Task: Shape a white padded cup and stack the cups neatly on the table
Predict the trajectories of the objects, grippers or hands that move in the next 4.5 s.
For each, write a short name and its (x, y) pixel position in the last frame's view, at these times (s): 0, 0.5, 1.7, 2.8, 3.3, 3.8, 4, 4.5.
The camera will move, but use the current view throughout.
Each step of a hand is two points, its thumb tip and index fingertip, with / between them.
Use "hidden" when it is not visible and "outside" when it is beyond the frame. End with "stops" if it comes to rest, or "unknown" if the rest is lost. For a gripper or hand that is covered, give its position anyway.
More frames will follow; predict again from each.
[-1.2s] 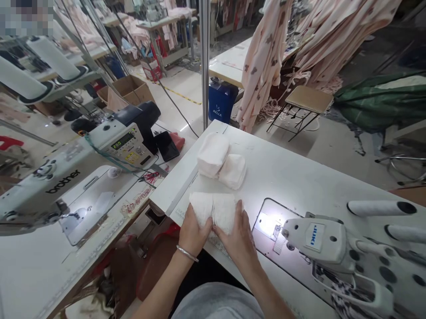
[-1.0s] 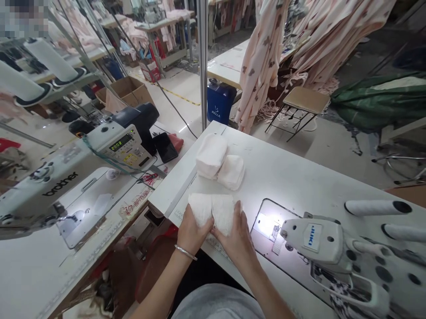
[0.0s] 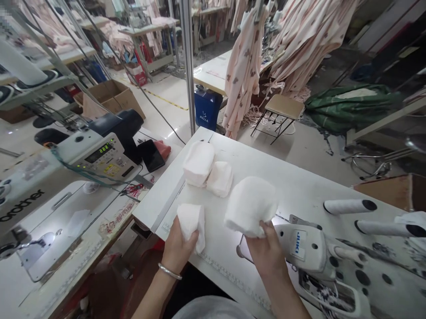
stack of white padded fabric pieces: (192, 223) (192, 223) (191, 224) (192, 224) (192, 223) (192, 224) (189, 225) (208, 237)
stack of white padded fabric pieces: (228, 194) (226, 168) (224, 171) (227, 173) (225, 172) stops
left hand: (194, 231)/(185, 216) (192, 228)/(185, 213) (192, 228)/(184, 214) (192, 227)/(184, 213) (192, 227)/(183, 213) (192, 228)/(184, 216) (186, 226)/(181, 217) (195, 237)/(201, 217)

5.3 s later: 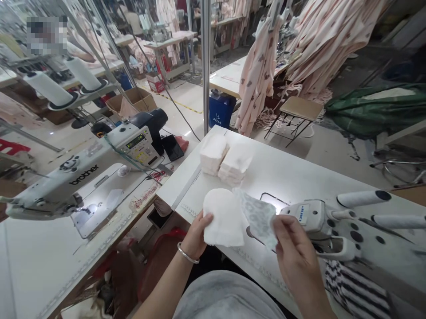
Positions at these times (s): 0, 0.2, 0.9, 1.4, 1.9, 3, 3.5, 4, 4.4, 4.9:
stack of white padded fabric pieces: (223, 218) (223, 219) (249, 238) (266, 247) (235, 229) (241, 195) (226, 197) (215, 189) (217, 184) (220, 185)
thin pale blue paper slip: (258, 217) (276, 247) outside hidden hidden hidden hidden hidden hidden hidden
left hand: (210, 213)/(217, 206) (211, 215)/(218, 208) (240, 231)/(241, 225) (250, 235)/(248, 219) (224, 229)/(218, 209) unknown
right hand: (274, 222)/(271, 224) (292, 243)/(286, 245) outside (309, 318)/(289, 264) (252, 244)/(250, 219) (248, 193)/(254, 178) (246, 206)/(244, 197) (218, 211)/(212, 199) (231, 205)/(225, 194) (237, 203)/(229, 197)

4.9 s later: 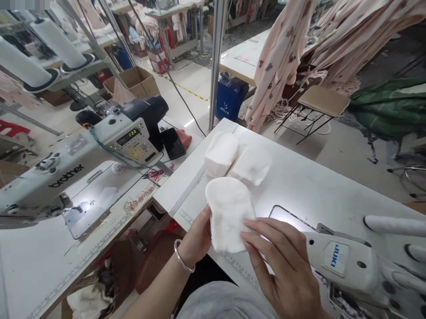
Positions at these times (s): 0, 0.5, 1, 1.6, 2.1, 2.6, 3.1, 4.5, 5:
stack of white padded fabric pieces: (230, 214) (235, 223) (235, 235) (215, 205) (213, 196) (228, 190) stops
stack of white padded fabric pieces: (251, 167) (251, 167) (251, 167) (251, 167) (246, 171) (248, 170) (252, 165) (259, 164) (257, 165)
tall stack of white padded fabric pieces: (221, 154) (221, 154) (221, 154) (221, 154) (221, 154) (221, 154) (221, 154) (235, 149) (230, 152)
left hand: (209, 204)/(226, 201) (215, 209)/(227, 202) (215, 212)/(231, 213) (210, 202)/(210, 199) (206, 194)/(199, 187) (238, 181)/(243, 177) (205, 152)/(199, 146) (236, 143)/(233, 146) (228, 141)/(228, 152)
right hand: (252, 244)/(243, 236) (258, 227)/(255, 238) (258, 224)/(253, 216) (252, 193)/(251, 184) (269, 170)/(265, 172) (269, 167)/(266, 170) (265, 171)/(273, 164) (277, 163)/(275, 160) (275, 165)/(269, 164)

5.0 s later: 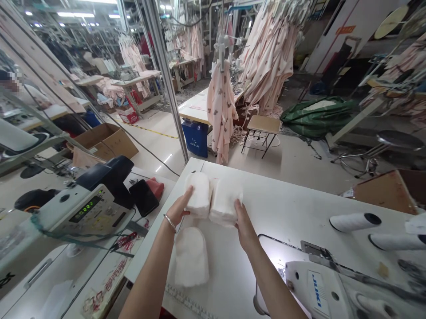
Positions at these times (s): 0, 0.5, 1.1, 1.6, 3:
left hand: (192, 186)/(198, 194) (191, 195)/(192, 197) (195, 188)/(197, 188) (197, 187)/(195, 177) (176, 205)/(170, 197)
right hand: (238, 199)/(236, 196) (237, 203)/(235, 198) (235, 203)/(237, 194) (232, 200)/(239, 188) (243, 219)/(242, 213)

